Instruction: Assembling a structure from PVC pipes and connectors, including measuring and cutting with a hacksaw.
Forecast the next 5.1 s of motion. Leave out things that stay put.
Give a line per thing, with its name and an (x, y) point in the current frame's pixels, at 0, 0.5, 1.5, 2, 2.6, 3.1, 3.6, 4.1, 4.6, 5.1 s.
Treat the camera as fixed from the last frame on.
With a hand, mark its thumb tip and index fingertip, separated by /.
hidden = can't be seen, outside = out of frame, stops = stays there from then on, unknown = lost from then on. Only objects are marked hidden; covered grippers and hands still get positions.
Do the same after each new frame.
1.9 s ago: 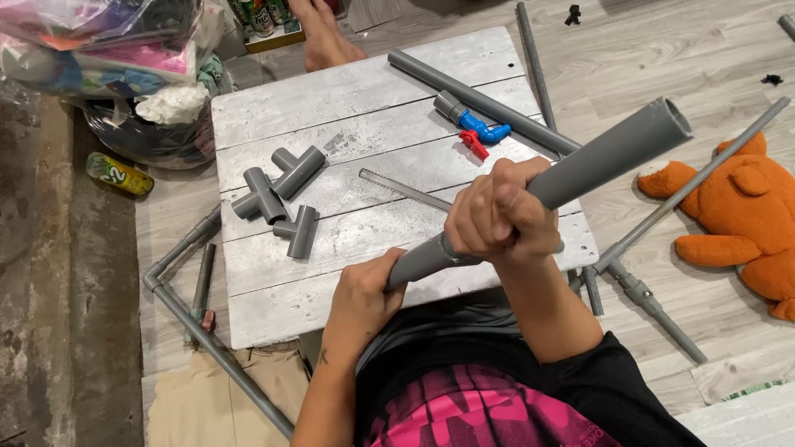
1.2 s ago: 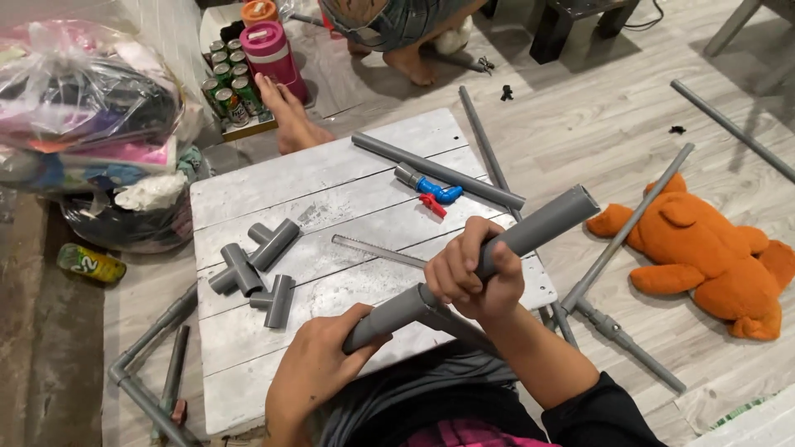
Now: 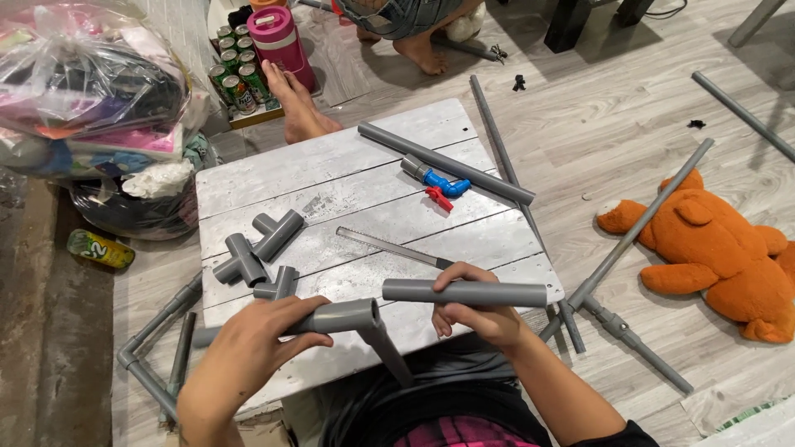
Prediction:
short gray PVC pipe: (465, 293) (478, 314) (447, 329) (424, 337) (403, 353) (400, 352) (419, 347) (422, 336) (417, 336) (413, 342)
short gray PVC pipe: (248, 330) (281, 278) (303, 264) (325, 293) (237, 316) (189, 393) (215, 406) (234, 390) (239, 374) (242, 368)
thin gray PVC pipe: (395, 363) (367, 372) (375, 352) (362, 428) hidden hidden hidden hidden hidden hidden
gray PVC elbow connector: (350, 317) (352, 295) (381, 307) (366, 336) (316, 360) (311, 383) (328, 383) (332, 372) stops
left hand: (330, 345)/(332, 303) (335, 300)/(336, 275) (401, 334)/(384, 322) (382, 357)/(387, 358) (375, 386)/(366, 373) (369, 373)/(350, 384) (381, 367)/(368, 382) (386, 363)/(378, 374) (388, 364)/(376, 375) (390, 372)/(372, 374)
right hand: (444, 308)/(436, 290) (487, 315)/(451, 291) (440, 343)/(424, 307) (433, 342)/(404, 322) (409, 351)/(374, 341) (430, 329)/(373, 341) (450, 322)/(389, 338) (435, 319)/(385, 333) (430, 323)/(382, 335) (428, 327)/(371, 351)

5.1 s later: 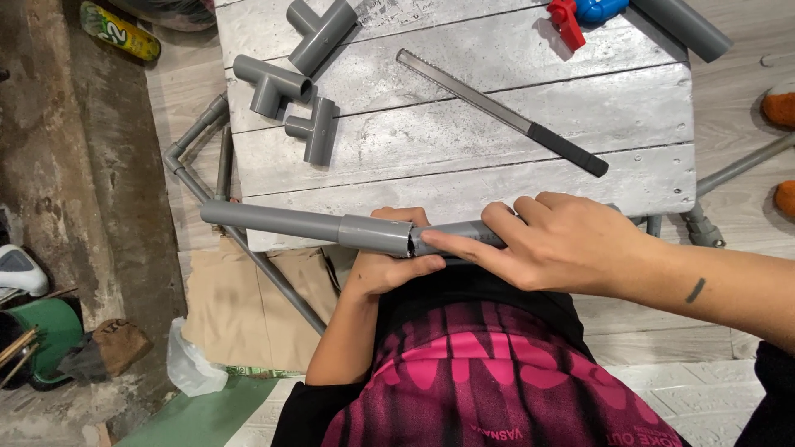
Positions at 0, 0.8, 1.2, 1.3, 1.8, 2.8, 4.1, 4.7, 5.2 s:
short gray PVC pipe: (482, 236) (492, 232) (499, 228) (502, 226) (508, 223) (568, 246) (541, 112) (599, 58) (599, 58)
short gray PVC pipe: (272, 220) (282, 215) (291, 213) (293, 213) (301, 209) (314, 188) (303, 174) (298, 171) (303, 166)
gray PVC elbow connector: (376, 236) (391, 228) (402, 223) (405, 221) (415, 217) (427, 209) (405, 185) (399, 181) (404, 176)
left hand: (443, 259)/(419, 252) (456, 245)/(425, 249) (465, 238)/(436, 245) (467, 237)/(441, 244) (474, 230)/(447, 239) (484, 233)/(455, 232) (441, 192)/(436, 195) (431, 189)/(433, 198) (439, 183)/(436, 202)
right hand: (507, 220)/(427, 235) (540, 214)/(443, 226) (558, 219)/(453, 220) (564, 218)/(454, 217) (518, 250)/(464, 203) (503, 237)/(480, 245) (532, 124)/(520, 76) outside (628, 304)/(622, 304)

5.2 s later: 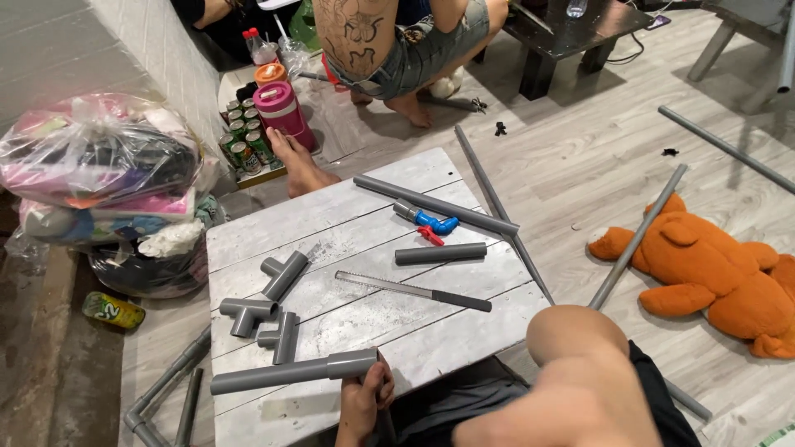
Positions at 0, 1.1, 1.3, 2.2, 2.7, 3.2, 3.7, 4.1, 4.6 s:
short gray PVC pipe: (270, 376) (261, 407) (296, 423) (297, 426) (301, 423) (273, 407) (285, 387) (294, 370) (291, 368)
thin gray PVC pipe: (386, 425) hidden hidden (411, 417) (413, 415) (410, 418) (414, 414) (411, 407) (405, 400)
gray PVC elbow connector: (354, 364) (358, 367) (355, 377) (365, 364) (371, 361) (358, 359) (368, 347) (376, 342) (376, 347)
left hand: (383, 362)/(386, 380) (378, 366)/(379, 360) (380, 369)/(384, 366) (388, 356)/(394, 356) (392, 356)/(394, 346) (390, 345)/(392, 351) (399, 340)/(400, 351) (409, 337)/(406, 357) (412, 343)/(404, 347)
right hand: (599, 443)/(594, 444) (382, 380)/(390, 374) (383, 373)/(387, 364) (391, 361)/(395, 355) (394, 356)/(400, 359) (449, 326)/(447, 316) (461, 311)/(446, 297) (466, 315)/(454, 296) (462, 321)/(441, 306)

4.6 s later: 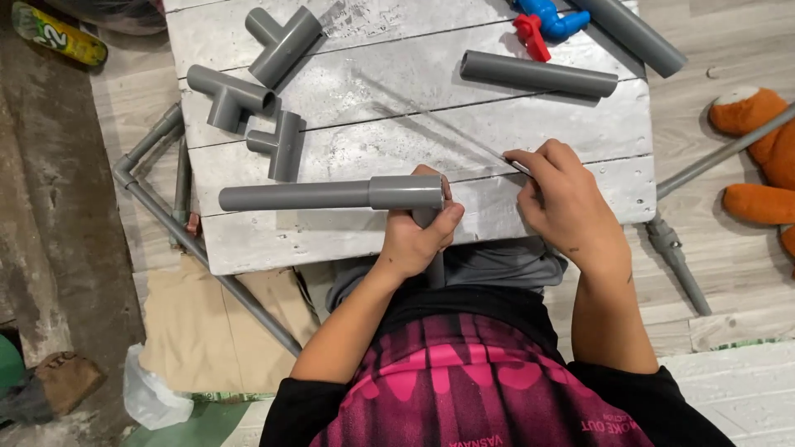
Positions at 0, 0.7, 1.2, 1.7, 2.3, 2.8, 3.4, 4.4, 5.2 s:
short gray PVC pipe: (294, 196) (312, 164) (322, 165) (328, 162) (319, 157) (264, 182) (363, 175) (360, 196) (352, 189)
thin gray PVC pipe: (435, 267) (437, 270) (436, 279) (436, 274) (434, 260) (452, 227) (523, 204) (459, 72) (449, 65)
gray PVC elbow connector: (410, 194) (408, 193) (415, 205) (414, 202) (416, 190) (341, 173) (431, 149) (400, 151) (390, 149)
hacksaw blade with black handle: (460, 134) (404, 225) (372, 259) (384, 252) (450, 185) (479, 157) (603, 199) (554, 193) (410, 167)
left hand: (461, 203)/(447, 203) (470, 248)/(447, 214) (469, 261)/(453, 236) (468, 239)/(451, 225) (465, 214)/(439, 216) (375, 177)/(391, 181) (405, 231)/(366, 166) (396, 196)/(369, 163) (391, 189)/(363, 155)
right hand: (531, 183)/(512, 157) (477, 221)/(472, 205) (457, 229)/(451, 217) (465, 212)/(462, 201) (485, 196)/(474, 166) (449, 230)/(461, 209) (528, 231)/(589, 218) (546, 180)/(535, 173) (477, 220)/(462, 184)

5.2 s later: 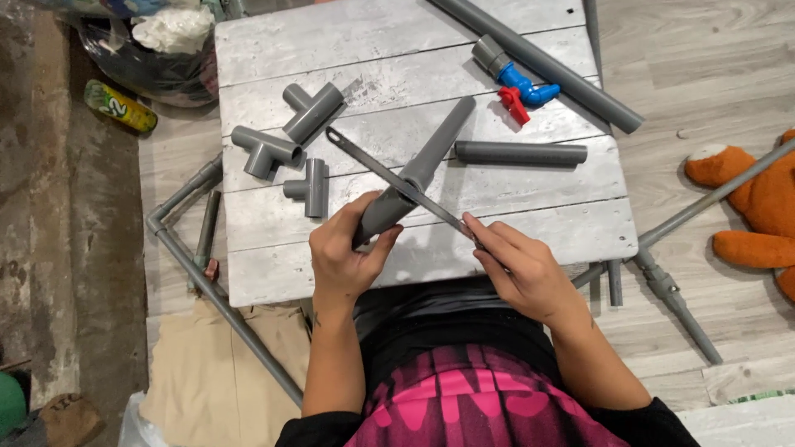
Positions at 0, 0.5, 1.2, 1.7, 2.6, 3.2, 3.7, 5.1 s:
short gray PVC pipe: (370, 225) (375, 238) (363, 232) (361, 230) (358, 253) (358, 247) (244, 251) (481, 340)
thin gray PVC pipe: (448, 129) (460, 145) (458, 145) (429, 170) (442, 156) (442, 156) (317, 112) (724, 259)
gray PVC elbow connector: (402, 192) (411, 212) (397, 200) (396, 195) (397, 232) (390, 228) (232, 216) (555, 372)
hacksaw blade with black handle: (420, 197) (444, 203) (545, 161) (528, 174) stops
flat black nail file: hidden hidden (458, 388) (406, 362) (419, 230) (411, 217) (447, 207) (450, 201)
left hand: (403, 225)/(381, 198) (401, 240)/(386, 215) (386, 233)/(367, 211) (390, 232)/(367, 210) (396, 253)/(366, 237) (389, 246)/(357, 242) (263, 234)/(270, 245) (491, 352)/(472, 348)
right hand: (476, 252)/(461, 220) (491, 238)/(485, 199) (544, 213)/(546, 183) (433, 353)/(420, 339) (456, 260)/(436, 233) (453, 243)/(431, 215) (471, 227)/(463, 196) (542, 315)/(595, 327)

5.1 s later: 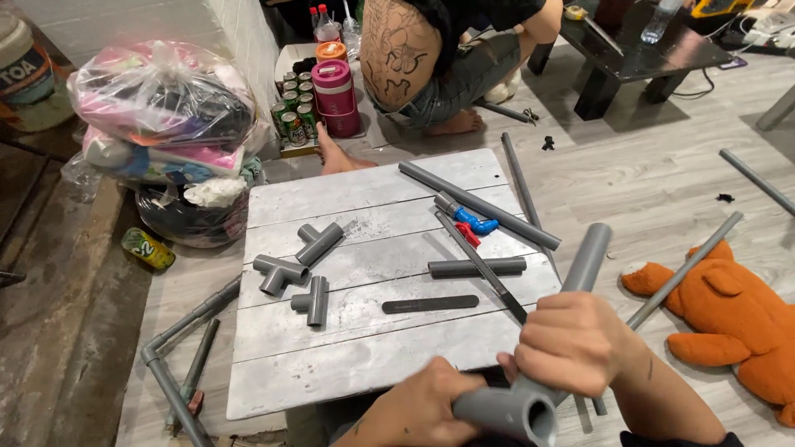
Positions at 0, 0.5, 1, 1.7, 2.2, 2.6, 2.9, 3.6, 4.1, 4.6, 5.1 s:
short gray PVC pipe: (466, 406) (371, 287) (367, 264) stops
thin gray PVC pipe: (578, 283) (598, 252) (540, 313) (463, 260) (422, 212) (381, 212) (390, 194) (384, 232) stops
gray PVC elbow connector: (524, 412) (628, 274) (450, 314) (385, 311) (350, 301) (330, 317) (312, 361) (343, 333) stops
small white wooden table: (400, 267) (400, 267) (400, 267) (400, 267) (400, 267) (400, 267) (400, 267) (400, 267) (400, 267) (400, 267) (374, 157)
left hand: (477, 419)/(460, 416) (403, 279)/(395, 275) (452, 337)/(452, 280) (412, 330)/(396, 286) (359, 302)/(374, 274) (327, 317)/(347, 338) (346, 366)/(332, 329) (333, 370)/(324, 345) (250, 354)/(262, 350) (265, 282)/(271, 286) (264, 226)/(269, 231)
right hand: (498, 350)/(539, 360) (608, 285)/(620, 253) (462, 334)/(462, 311) (430, 298)/(425, 287) (371, 249)/(394, 260) (343, 260)/(378, 267) (407, 204)/(410, 202) (515, 284)/(502, 259) (565, 295)/(549, 282) (544, 230)/(526, 225) (518, 185)/(505, 183)

